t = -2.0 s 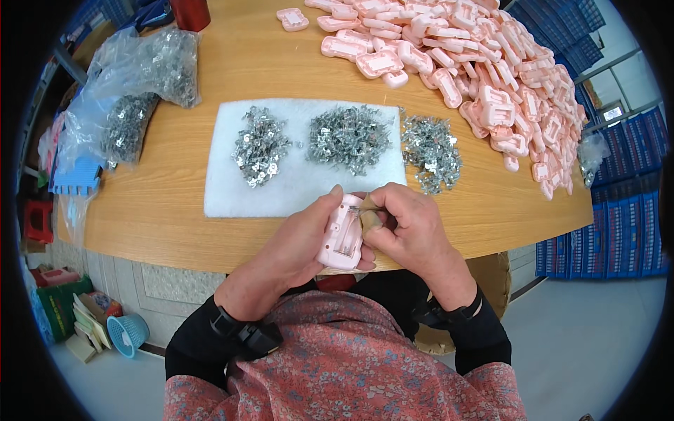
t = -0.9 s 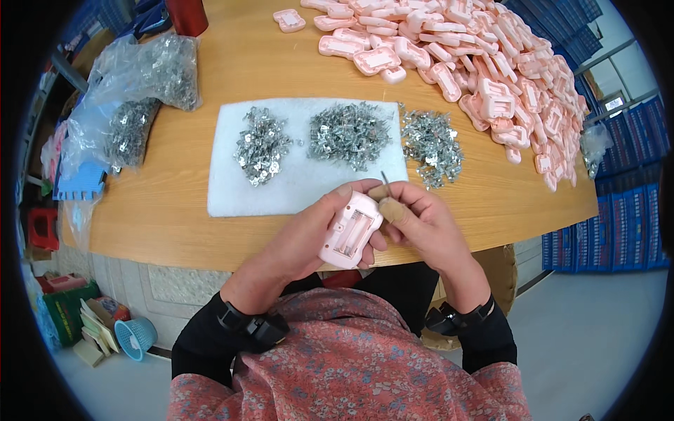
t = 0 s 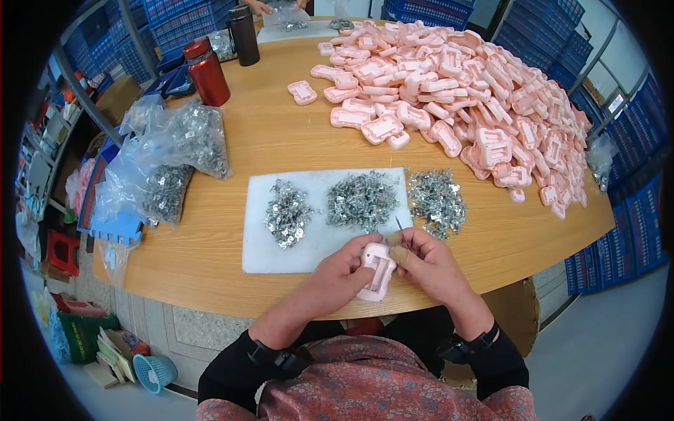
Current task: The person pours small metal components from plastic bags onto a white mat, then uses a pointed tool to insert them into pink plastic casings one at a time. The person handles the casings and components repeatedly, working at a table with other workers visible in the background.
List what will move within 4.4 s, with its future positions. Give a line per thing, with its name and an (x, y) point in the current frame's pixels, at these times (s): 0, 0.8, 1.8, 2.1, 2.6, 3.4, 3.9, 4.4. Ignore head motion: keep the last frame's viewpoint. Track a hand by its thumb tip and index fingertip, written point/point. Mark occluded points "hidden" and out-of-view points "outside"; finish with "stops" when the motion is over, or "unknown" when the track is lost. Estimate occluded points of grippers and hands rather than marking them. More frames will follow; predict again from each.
pink plastic casing: (375, 272) (365, 261) (367, 263) (366, 264) (377, 277) (333, 273) (335, 281) (336, 279)
thin pointed metal tool: (401, 230) (378, 253) (374, 254) (401, 245) (398, 247) (378, 270) (371, 275) (378, 268)
left hand: (370, 272)/(379, 240) (361, 264)/(364, 233) (358, 262)/(363, 237) (360, 261)/(366, 235) (369, 272)/(378, 248) (334, 246)/(366, 237) (340, 257)/(371, 244) (333, 253)/(372, 238)
right hand: (394, 251)/(388, 245) (394, 273)/(385, 252) (394, 271)/(385, 257) (394, 262)/(396, 242) (391, 262)/(384, 259) (382, 278)/(385, 269) (381, 281)/(386, 277) (384, 275)/(386, 272)

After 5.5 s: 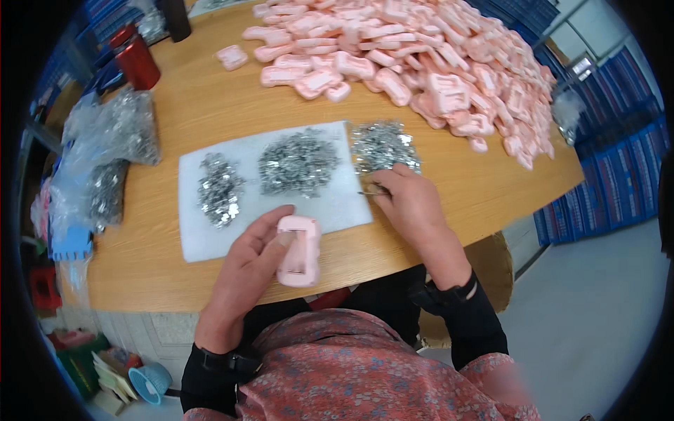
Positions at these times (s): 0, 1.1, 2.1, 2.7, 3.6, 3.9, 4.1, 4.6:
pink plastic casing: (299, 250) (238, 264) (226, 236) (226, 244) (239, 238) (238, 237) (236, 239) (243, 237)
thin pointed metal tool: (373, 193) (276, 183) (283, 196) (267, 205) (285, 229) (286, 243) (290, 231) (290, 203)
small metal contact clip: hidden (247, 210) (247, 219) (247, 219) (261, 237) (264, 238) (265, 238) (264, 231)
left hand: (291, 238)/(296, 210) (235, 258)/(241, 235) (224, 225)/(234, 202) (208, 225)/(237, 212) (255, 239)/(254, 209) (254, 235)/(254, 205) (253, 237)/(253, 206) (262, 246)/(263, 214)
right hand: (382, 193)/(379, 182) (270, 204)/(279, 202) (271, 208)/(282, 208) (275, 212)/(273, 203) (284, 239)/(277, 226) (284, 237)/(271, 225) (284, 241)/(270, 227) (275, 231)/(277, 229)

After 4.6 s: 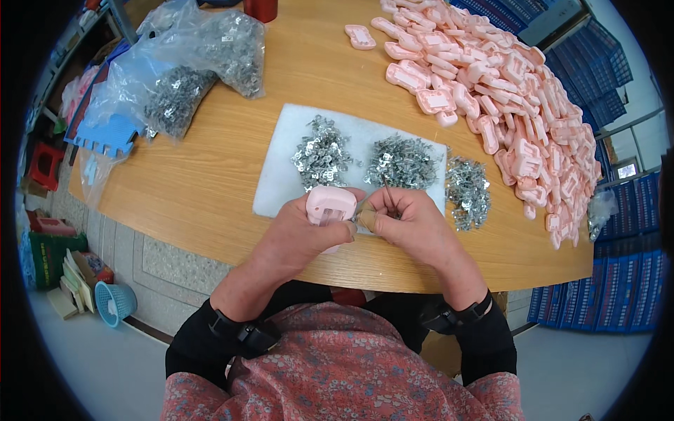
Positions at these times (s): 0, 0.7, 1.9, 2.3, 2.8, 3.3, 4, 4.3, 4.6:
pink plastic casing: (331, 214) (343, 237) (352, 240) (353, 240) (356, 243) (360, 257) (317, 242) (321, 247) (325, 245)
thin pointed metal tool: (391, 200) (382, 216) (378, 223) (396, 218) (412, 208) (405, 216) (357, 228) (346, 234) (351, 232)
left hand: (352, 230)/(357, 199) (334, 196)/(367, 211) (343, 202)/(373, 209) (344, 200)/(374, 212) (348, 206)/(370, 205) (357, 239)/(372, 211) (316, 211)/(347, 207) (327, 224)/(351, 208) (332, 231)/(355, 205)
right hand: (367, 219)/(366, 218) (371, 227)/(371, 213) (378, 234)/(381, 220) (387, 224)/(392, 206) (387, 224)/(380, 226) (380, 232)/(377, 236) (370, 248)/(369, 227) (365, 256)/(356, 238) (366, 254)/(361, 244)

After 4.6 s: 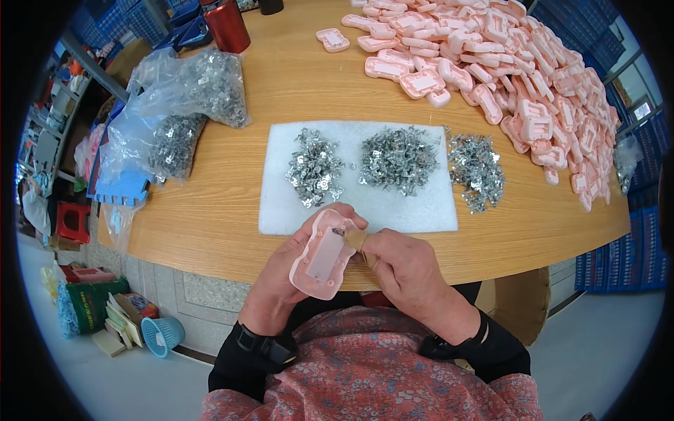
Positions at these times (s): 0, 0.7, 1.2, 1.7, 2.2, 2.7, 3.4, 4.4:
pink plastic casing: (323, 254) (318, 252) (385, 254) (364, 225) (280, 220) (244, 221) (266, 241) (272, 244)
thin pointed metal tool: (348, 237) (379, 237) (416, 195) (443, 196) (454, 227) (456, 225) (352, 246) (280, 232)
left hand: (327, 239)/(349, 209) (321, 232)/(342, 197) (351, 218)/(372, 192) (360, 231)/(369, 203) (284, 233)/(279, 198) (252, 222)/(240, 192) (266, 230)/(262, 214) (257, 232)/(268, 216)
right hand: (367, 256)/(359, 247) (383, 245)/(381, 228) (397, 220)/(391, 219) (438, 214)/(438, 206) (459, 234)/(456, 224) (462, 234)/(460, 225) (358, 254)/(348, 243) (299, 237)/(288, 228)

